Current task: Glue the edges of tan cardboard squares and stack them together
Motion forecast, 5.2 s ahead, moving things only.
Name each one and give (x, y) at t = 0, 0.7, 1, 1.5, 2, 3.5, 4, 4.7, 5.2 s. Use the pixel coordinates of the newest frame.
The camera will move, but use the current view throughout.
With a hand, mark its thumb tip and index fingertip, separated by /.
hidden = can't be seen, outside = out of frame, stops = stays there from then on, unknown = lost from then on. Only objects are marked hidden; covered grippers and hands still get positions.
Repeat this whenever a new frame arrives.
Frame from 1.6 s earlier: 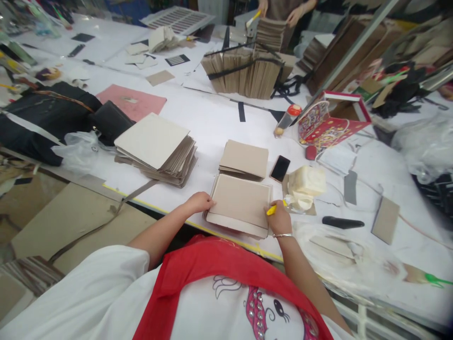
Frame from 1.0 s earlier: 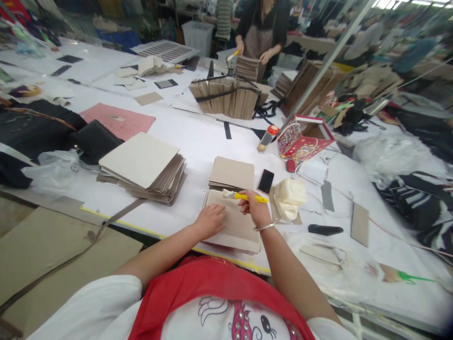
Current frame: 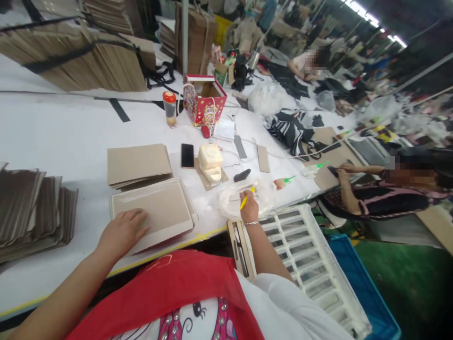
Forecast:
yellow glue brush: (246, 198) (241, 198) (250, 203) (208, 197) (180, 191) (174, 180) (192, 178) (131, 200) (186, 197)
white paper strip: hidden hidden hidden (199, 186) (161, 191) (142, 190) (143, 189) (143, 189) hidden
off-white square panel: outside outside outside outside outside outside outside (41, 223) (155, 213)
left hand: (148, 226)/(147, 215) (150, 226)/(148, 215) (148, 227)/(148, 215) (179, 217)/(181, 209) (145, 217)/(147, 219) (120, 196)/(115, 204) outside (74, 250)/(87, 242) (154, 247)/(158, 227)
right hand: (242, 196)/(242, 192) (239, 202)/(238, 199) (245, 204)/(246, 199) (194, 197)/(203, 191) (163, 191)/(176, 184) (168, 182)/(171, 175) (181, 179)/(187, 171) (116, 210)/(124, 200) (180, 203)/(181, 198)

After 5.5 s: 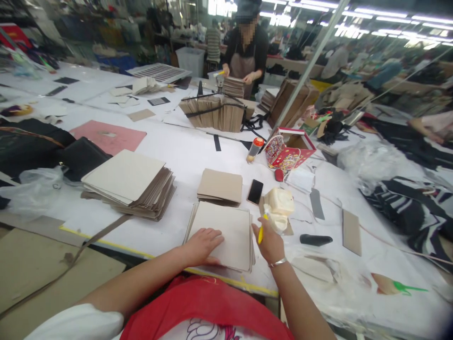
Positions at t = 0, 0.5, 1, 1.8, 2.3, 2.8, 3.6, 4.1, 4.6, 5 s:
yellow glue brush: (263, 228) (213, 176) (239, 171) (255, 205) (266, 212) (269, 234) (253, 241) (251, 238) (251, 238) (249, 235)
off-white square panel: (221, 235) (215, 258) stops
tan cardboard square: (220, 185) (220, 185) (220, 185) (220, 183) (229, 171) (228, 217) (219, 229) (219, 229) (220, 229) (216, 230)
left hand: (219, 260)/(224, 238) (230, 200)/(226, 194) (229, 196)/(226, 196) (225, 199)/(225, 193) (220, 181)/(219, 177) (198, 215)/(200, 212) (194, 225)/(190, 231) (196, 225)/(190, 231) (194, 220)/(193, 222) (193, 217)/(193, 215)
right hand: (254, 226)/(258, 221) (207, 174)/(210, 178) (237, 168)/(236, 172) (250, 204)/(248, 201) (260, 206)/(261, 205) (259, 229)/(263, 227) (246, 236)/(248, 234) (248, 236)/(249, 234) (245, 235)/(248, 233) (244, 235)/(247, 233)

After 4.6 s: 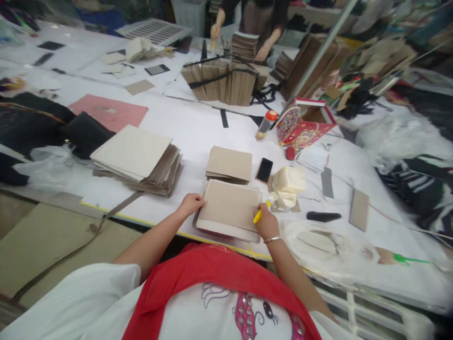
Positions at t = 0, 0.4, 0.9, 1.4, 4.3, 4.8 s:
yellow glue brush: (260, 213) (257, 211) (265, 210) (238, 183) (275, 198) (258, 194)
left hand: (204, 196)/(202, 199) (203, 194)/(202, 192) (203, 203)/(197, 201) (233, 218)/(234, 209) (222, 198)/(216, 200) (213, 184)/(209, 188)
right hand: (254, 211)/(256, 209) (253, 211)/(255, 209) (256, 211)/(265, 206) (233, 178)/(231, 181) (259, 194)/(268, 191) (251, 192)/(257, 188)

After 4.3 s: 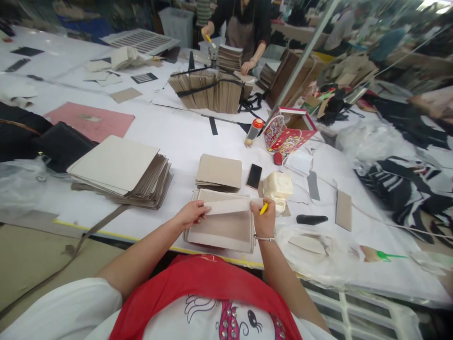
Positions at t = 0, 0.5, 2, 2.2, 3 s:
yellow glue brush: (265, 207) (250, 202) (272, 216) (311, 212) (289, 202)
left hand: (213, 209)/(208, 211) (204, 194)/(200, 198) (218, 218)/(219, 202) (228, 224)/(229, 210) (230, 225)/(230, 213)
right hand: (251, 203)/(259, 199) (243, 200)/(248, 196) (258, 212)/(260, 205) (309, 207)/(304, 208) (297, 201)/(306, 202)

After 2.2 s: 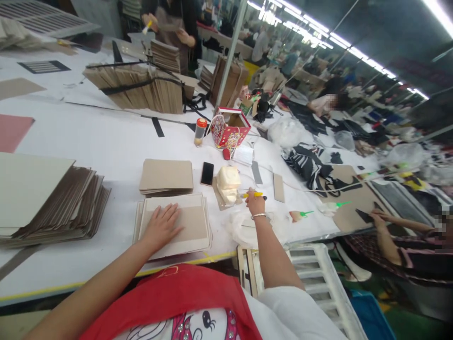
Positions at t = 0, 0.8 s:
yellow glue brush: (251, 195) (236, 191)

